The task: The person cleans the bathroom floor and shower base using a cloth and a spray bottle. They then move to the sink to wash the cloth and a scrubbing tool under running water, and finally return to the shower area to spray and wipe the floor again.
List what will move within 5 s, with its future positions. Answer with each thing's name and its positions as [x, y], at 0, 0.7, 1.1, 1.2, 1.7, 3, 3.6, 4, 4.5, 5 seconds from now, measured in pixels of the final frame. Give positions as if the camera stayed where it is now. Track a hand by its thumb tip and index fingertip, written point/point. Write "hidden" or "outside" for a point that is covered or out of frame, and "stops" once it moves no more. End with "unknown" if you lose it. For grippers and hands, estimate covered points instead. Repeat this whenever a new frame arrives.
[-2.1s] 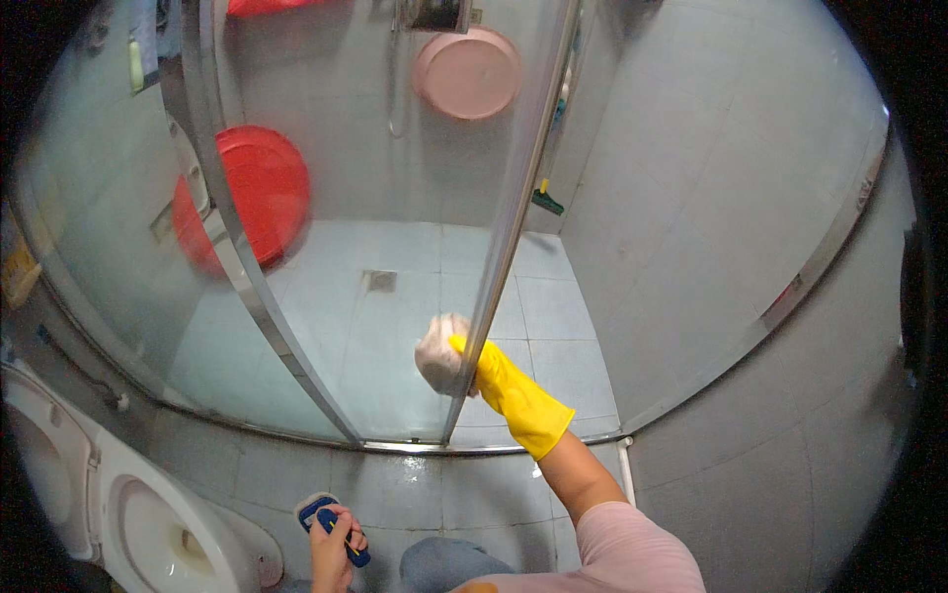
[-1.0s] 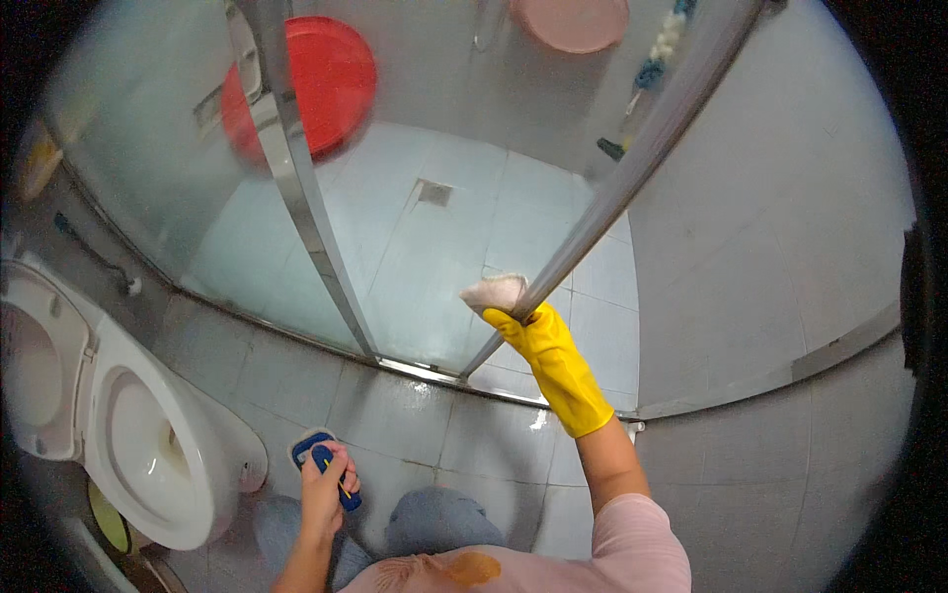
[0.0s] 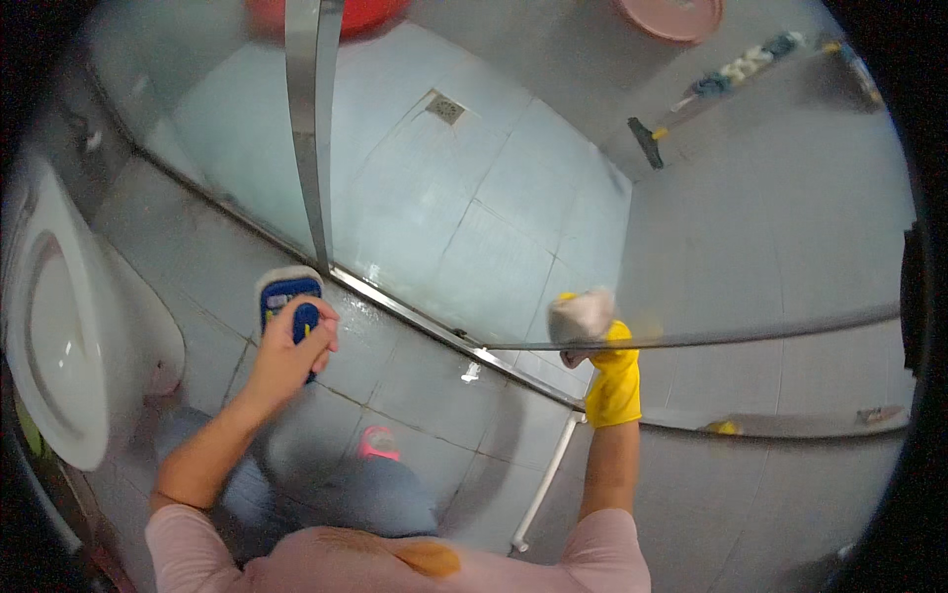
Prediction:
pinkish-beige cleaning cloth: [579, 322] [494, 337] [507, 349] [515, 343] [506, 349] [578, 377] [594, 389] [608, 402] [603, 393] [624, 402]
blue-handled scrubbing pad: [292, 313] [259, 387] [257, 381] [259, 384] [258, 393] [264, 368] [261, 364] [262, 365] [247, 366] [252, 363]
glass shower door: [570, 208] [531, 235] [532, 245] [533, 252] [528, 249] [470, 215] [542, 240] [551, 233] [529, 237] [547, 233]
left hand: [330, 327]/[330, 322] [292, 381]/[290, 379] [287, 379]/[285, 377] [287, 384]/[285, 382] [286, 388]/[285, 384] [301, 381]/[304, 377] [289, 372]/[291, 367] [288, 370]/[289, 364] [279, 368]/[278, 361] [281, 364]/[279, 360]
right hand: [587, 328]/[574, 315] [525, 370]/[529, 367] [534, 367]/[537, 364] [531, 355]/[533, 354] [534, 362]/[539, 359] [578, 362]/[568, 355] [596, 369]/[586, 372] [616, 380]/[610, 384] [617, 384]/[620, 384] [636, 393]/[634, 394]

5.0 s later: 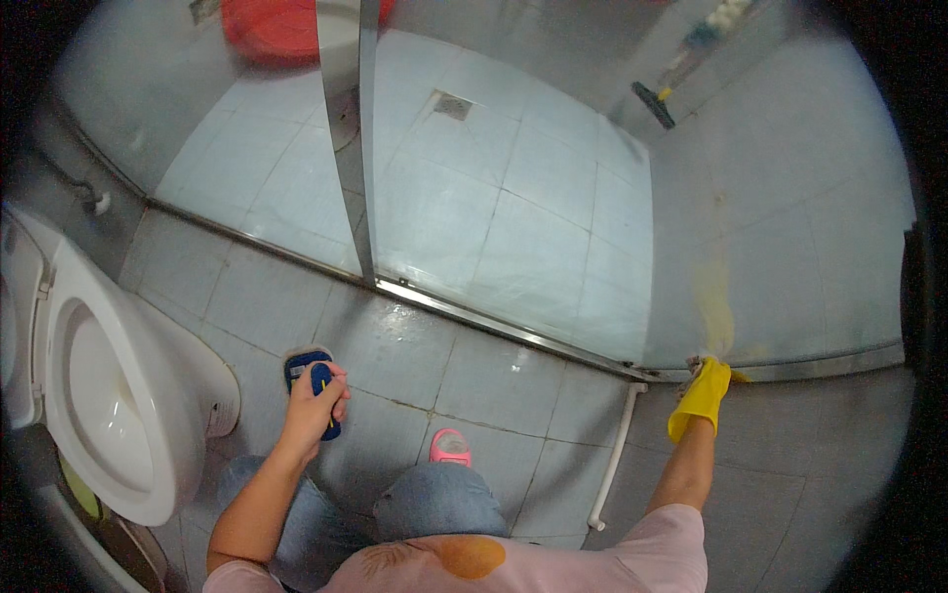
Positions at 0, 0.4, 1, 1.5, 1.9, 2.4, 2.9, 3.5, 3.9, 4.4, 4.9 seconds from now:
pinkish-beige cleaning cloth: [695, 368] [606, 376] [518, 151] [458, 222] [444, 274] [626, 206] [515, 262] [471, 293] [461, 269] [674, 334] [434, 288]
glass shower door: [592, 200] [575, 183] stops
left hand: [344, 379]/[341, 375] [342, 379]/[340, 375] [352, 387]/[353, 380] [351, 394]/[353, 388] [351, 387]/[350, 383] [349, 389]/[348, 385] [333, 397]/[331, 392] [328, 389]/[327, 386] [330, 385]/[329, 382] [336, 381]/[335, 378] [346, 376]/[342, 373]
right hand: [705, 355]/[703, 358] [616, 351]/[611, 355] [419, 173]/[394, 135] [416, 244]/[396, 225] [414, 282]/[404, 264] [587, 217]/[592, 194] [485, 271]/[478, 246] [471, 292]/[475, 271] [446, 278]/[450, 265] [645, 323]/[652, 321] [410, 279]/[414, 273]

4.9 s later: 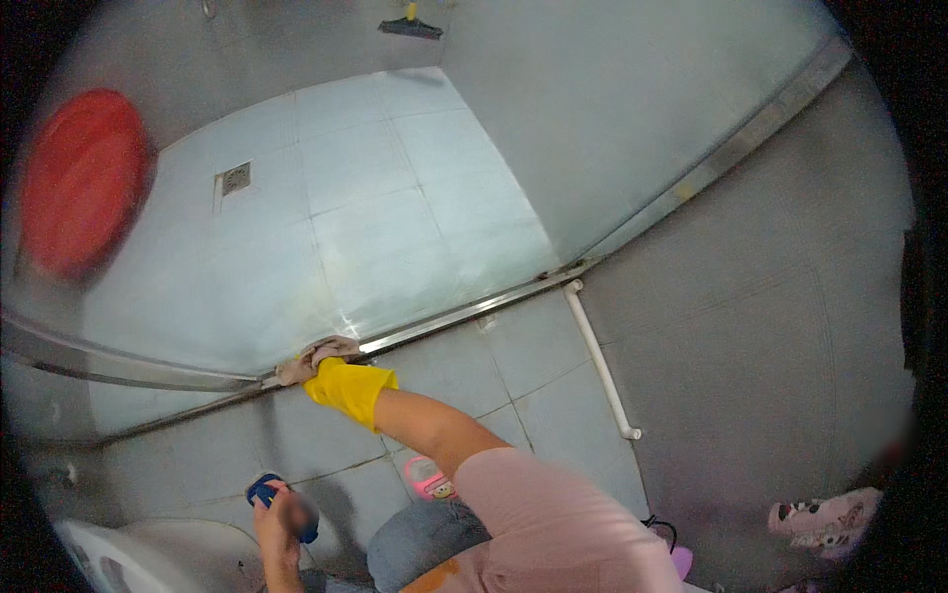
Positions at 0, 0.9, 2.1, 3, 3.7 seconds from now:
pinkish-beige cleaning cloth: [317, 357] [329, 356] hidden [30, 385] [86, 456]
blue-handled scrubbing pad: [279, 504] [264, 529] [247, 551] [237, 555] [235, 546]
left hand: [282, 488]/[278, 487] [282, 521]/[283, 516] [245, 548]/[253, 539] [242, 554]/[242, 547] [245, 542]/[245, 536]
right hand: [292, 367]/[295, 356] [317, 364]/[312, 364] unknown

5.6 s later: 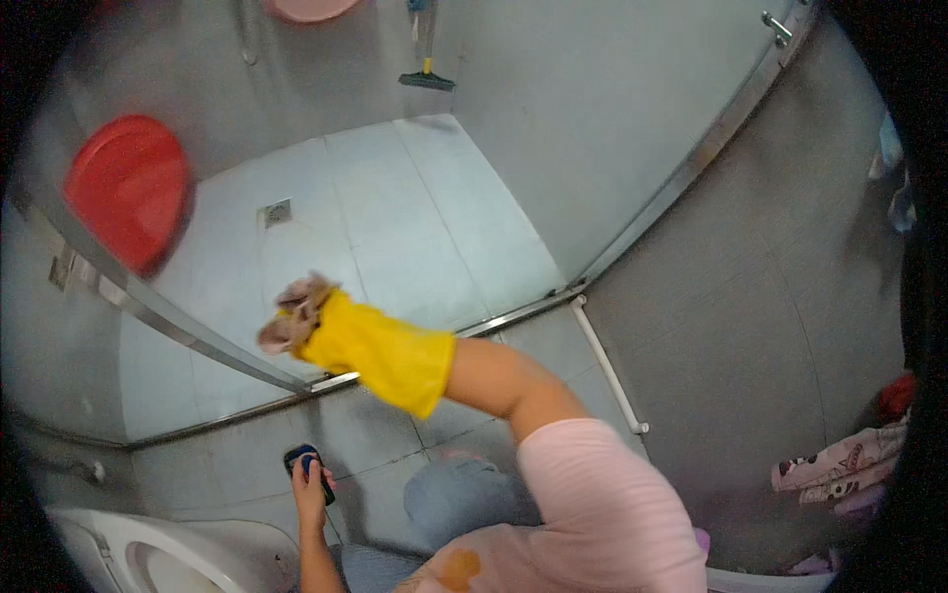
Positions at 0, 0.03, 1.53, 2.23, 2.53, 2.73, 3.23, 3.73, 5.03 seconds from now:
pinkish-beige cleaning cloth: [298, 314] [315, 311] [446, 336] [421, 363] [371, 403] [319, 440] hidden hidden hidden
blue-handled scrubbing pad: [307, 470] [303, 475] [319, 462] [301, 479] [298, 505] [278, 547] hidden hidden hidden
left hand: [314, 464]/[318, 461] [309, 465]/[312, 462] [311, 452]/[315, 452] [293, 465]/[290, 461] [304, 492]/[297, 488] [284, 536]/[278, 531] unknown
right hand: [278, 345]/[284, 339] [291, 345]/[297, 339] [432, 349]/[450, 340] [403, 362]/[405, 366] [344, 395]/[344, 397] [278, 453]/[284, 451] unknown

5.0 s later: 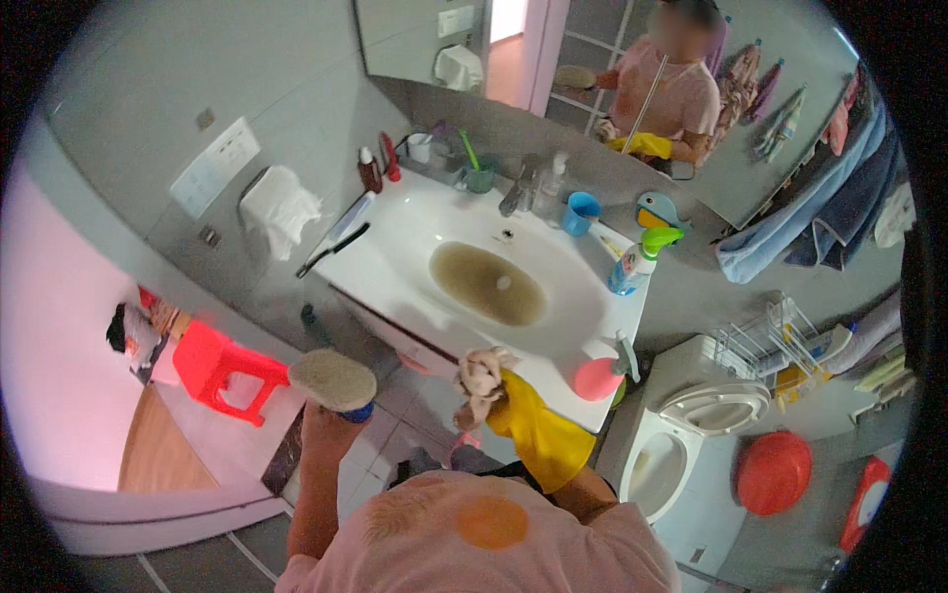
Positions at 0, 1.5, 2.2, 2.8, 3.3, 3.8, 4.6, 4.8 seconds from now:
pinkish-beige cleaning cloth: [481, 382] [500, 334] [514, 302] stops
blue-handled scrubbing pad: [333, 382] [483, 290] [468, 275] [460, 276] [417, 228] [482, 315] [463, 277] [448, 262]
black comb: [335, 249] [335, 249] [335, 249] [335, 249] [344, 260] [346, 268] [361, 227] [354, 266]
silver toothpaste tube: [350, 218] [350, 218] [350, 218] [350, 218] [350, 218] [350, 218] [362, 210] [366, 259]
left hand: [326, 386]/[340, 366] [495, 285]/[489, 290] [454, 274]/[468, 281] [374, 261]/[374, 251] [340, 269]/[338, 261] [344, 275]/[341, 267] [363, 233]/[355, 224] [361, 272]/[357, 272]
right hand: [495, 372]/[485, 371] [515, 314]/[526, 322] [455, 274]/[467, 277] [458, 266]/[463, 273] [422, 219]/[424, 231] [458, 296]/[471, 310] [452, 271]/[459, 277] [444, 252]/[451, 261]

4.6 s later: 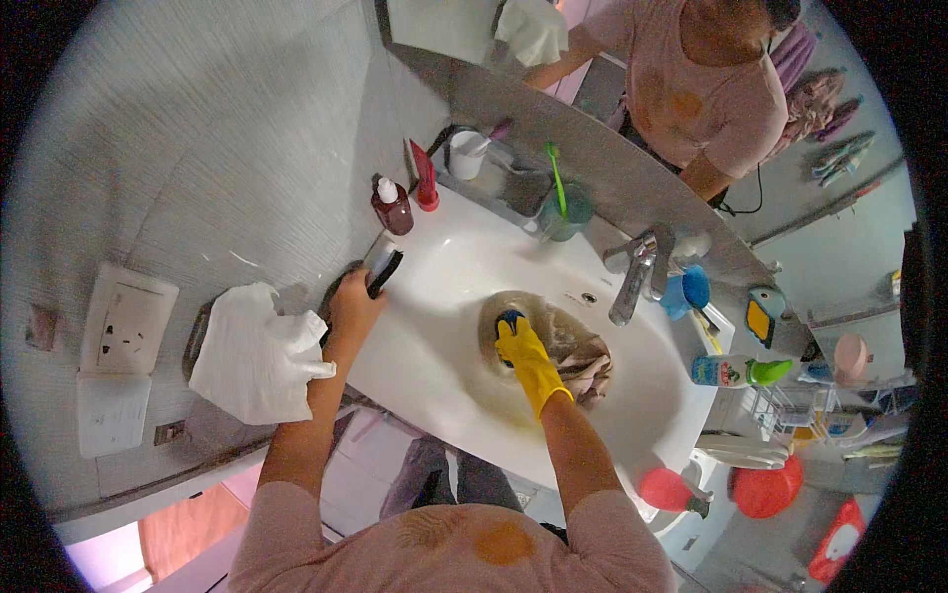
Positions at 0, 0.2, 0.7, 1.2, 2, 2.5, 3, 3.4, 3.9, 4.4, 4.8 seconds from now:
blue-handled scrubbing pad: [511, 332] [501, 335] [374, 335] [346, 303] [573, 447] [484, 410] [433, 319] [364, 299] [503, 374] [515, 385] [514, 385]
black comb: [373, 286] [375, 361] [363, 454] [339, 472] [353, 460] [341, 451] [318, 437] [335, 415] [354, 349] [346, 339] [347, 319]
silver toothpaste tube: [372, 262] [390, 351] [376, 453] [350, 470] [353, 457] [335, 435] [329, 423] [348, 406] [363, 349] [355, 334] [356, 314]
left hand: [378, 297]/[363, 281] [388, 371]/[379, 363] [375, 469]/[376, 459] [349, 485]/[356, 474] [353, 454]/[363, 450] [340, 445]/[343, 440] [336, 437]/[331, 437] [349, 429]/[337, 414] [358, 371]/[342, 343] [352, 347]/[340, 327] [351, 325]/[342, 309]
right hand: [498, 328]/[504, 328] [497, 326]/[502, 326] [372, 333]/[387, 331] [338, 314]/[355, 307] [562, 432]/[573, 428] [484, 416]/[486, 409] [443, 295]/[435, 307] [366, 292]/[382, 288] [501, 352]/[499, 362] [524, 364]/[516, 370] [523, 364]/[516, 368]

